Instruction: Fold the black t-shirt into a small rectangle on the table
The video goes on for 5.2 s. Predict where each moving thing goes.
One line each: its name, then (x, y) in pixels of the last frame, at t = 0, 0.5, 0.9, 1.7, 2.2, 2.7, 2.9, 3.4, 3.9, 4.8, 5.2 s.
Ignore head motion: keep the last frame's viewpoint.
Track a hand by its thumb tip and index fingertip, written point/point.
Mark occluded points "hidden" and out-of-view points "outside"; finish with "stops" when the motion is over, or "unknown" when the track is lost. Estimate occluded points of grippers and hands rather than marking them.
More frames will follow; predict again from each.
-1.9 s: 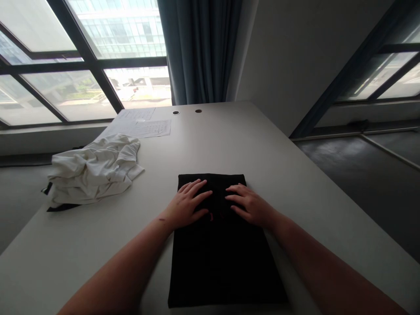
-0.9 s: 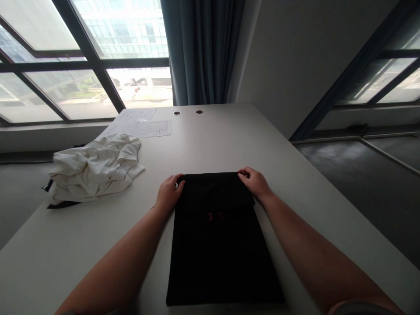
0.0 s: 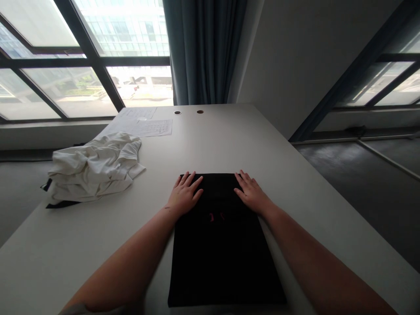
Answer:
black t-shirt: (221, 238) (221, 238) (221, 238) (221, 238) (217, 239) (220, 238) (218, 238) (221, 250) (227, 246) (217, 219) (214, 215)
left hand: (201, 190)/(203, 177) (180, 197)/(178, 189) (180, 198)/(182, 191) (175, 203)/(176, 199) (172, 307)/(183, 270) (165, 293)/(185, 285) (165, 285)/(185, 273) (167, 302)/(177, 302) (169, 258)/(174, 249) (210, 200)/(213, 193) (200, 191)/(198, 191)
right hand: (236, 188)/(234, 174) (247, 200)/(251, 202) (249, 201)/(253, 204) (253, 203)/(255, 207) (262, 291)/(253, 260) (284, 284)/(261, 264) (279, 279)/(260, 263) (287, 298)/(271, 289) (297, 256)/(284, 252) (217, 205)/(215, 191) (224, 195)/(225, 188)

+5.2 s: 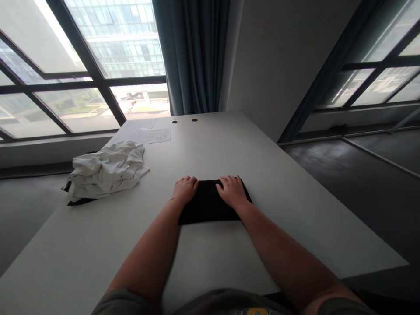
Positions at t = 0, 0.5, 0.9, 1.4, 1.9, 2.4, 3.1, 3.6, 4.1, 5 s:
left hand: (198, 182)/(196, 183) (192, 183)/(191, 188) (179, 182)/(179, 186) (189, 187)/(189, 187) (182, 185)/(180, 185) (200, 196)/(199, 185) (201, 198)/(200, 187) (208, 202)/(209, 191) (187, 194)/(185, 184) (171, 191)/(175, 189)
right hand: (218, 184)/(219, 179) (229, 184)/(230, 180) (229, 184)/(225, 183) (230, 183)/(227, 184) (229, 184)/(226, 177) (214, 198)/(212, 185) (219, 199)/(211, 186) (215, 197)/(211, 186) (222, 194)/(220, 183) (234, 186)/(230, 182)

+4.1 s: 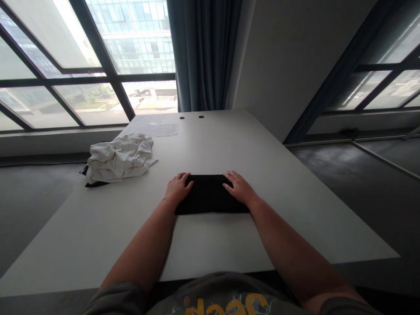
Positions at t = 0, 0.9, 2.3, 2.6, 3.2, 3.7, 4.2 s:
black t-shirt: (211, 194) (211, 194) (203, 189) (207, 186) stops
left hand: (192, 182)/(191, 174) (178, 179)/(181, 178) unknown
right hand: (224, 184)/(223, 174) (236, 178)/(233, 175) (230, 183)/(225, 177) (232, 180)/(229, 171) (228, 182)/(225, 170) (228, 183)/(226, 169) (232, 177)/(237, 163)

